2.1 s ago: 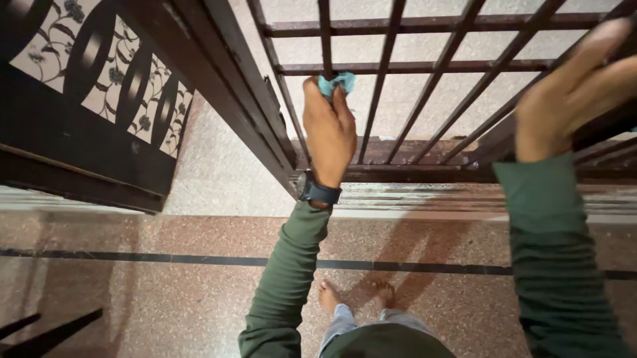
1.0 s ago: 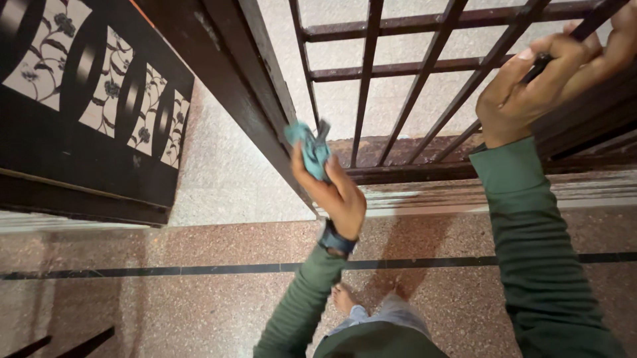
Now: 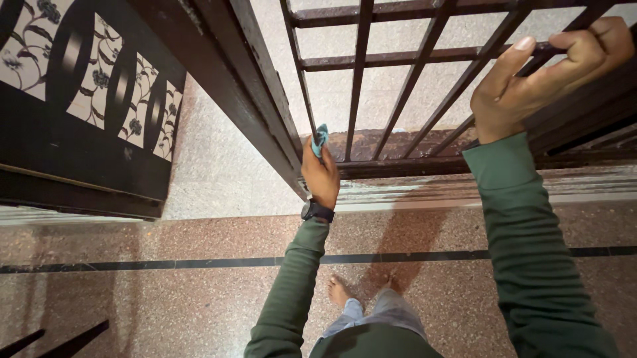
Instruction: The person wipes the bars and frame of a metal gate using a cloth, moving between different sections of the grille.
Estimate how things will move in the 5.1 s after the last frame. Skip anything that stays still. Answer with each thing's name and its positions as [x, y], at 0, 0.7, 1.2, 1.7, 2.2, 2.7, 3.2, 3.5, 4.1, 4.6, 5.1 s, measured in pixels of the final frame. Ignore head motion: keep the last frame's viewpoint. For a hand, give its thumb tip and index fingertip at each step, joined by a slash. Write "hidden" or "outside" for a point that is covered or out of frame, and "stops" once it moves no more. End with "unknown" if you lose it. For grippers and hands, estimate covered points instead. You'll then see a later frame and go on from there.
small light blue cloth: [320, 140] [325, 157] [313, 93] [320, 143] [328, 166] [323, 159] [322, 161] [322, 159] [324, 171] [364, 162] [400, 160]
left hand: [323, 146]/[315, 134] [325, 169]/[313, 148] [316, 105]/[294, 77] [325, 145]/[310, 127] [325, 173]/[314, 155] [324, 164]/[312, 153] [326, 166]/[314, 155] [325, 164]/[315, 152] [336, 173]/[318, 166] [377, 164]/[366, 162] [424, 157]/[407, 152]
right hand: [529, 42]/[547, 45] [529, 43]/[544, 44] [531, 42]/[545, 44] [535, 41]/[544, 46] [531, 42]/[542, 46] [526, 44]/[546, 46] [527, 47]/[542, 49] [523, 47]/[541, 52] [512, 48]/[531, 45] [492, 57]/[514, 51] [473, 62]/[493, 53]

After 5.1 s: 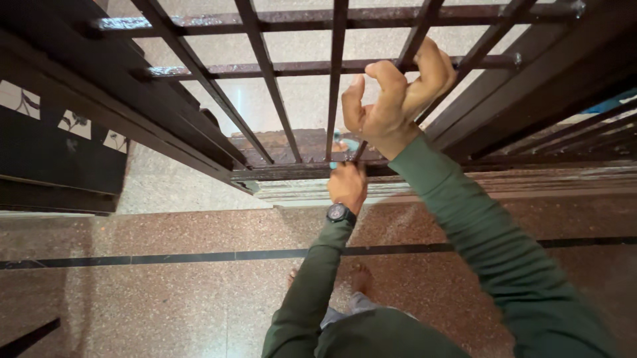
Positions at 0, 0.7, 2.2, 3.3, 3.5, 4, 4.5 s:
small light blue cloth: [339, 163] [375, 164] [310, 171] [382, 166] [378, 168] [319, 165] [261, 169]
left hand: [363, 161]/[347, 156] [386, 179]/[388, 171] [307, 179]/[298, 165] [400, 179]/[400, 175] [390, 182]/[396, 168] [337, 167]/[333, 160] [279, 170]/[275, 172]
right hand: [364, 74]/[376, 67] [370, 70]/[378, 60] [378, 73]/[384, 66] [374, 75]/[382, 65] [375, 74]/[383, 65] [383, 72]/[393, 65] [386, 74]/[397, 66]

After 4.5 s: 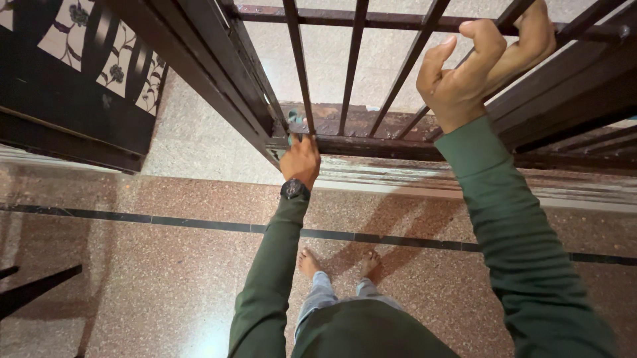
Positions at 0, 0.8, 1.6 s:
small light blue cloth: [296, 136] [321, 140] [413, 148]
left hand: [313, 139]/[308, 141] [344, 138]/[338, 139] [421, 160]/[426, 153]

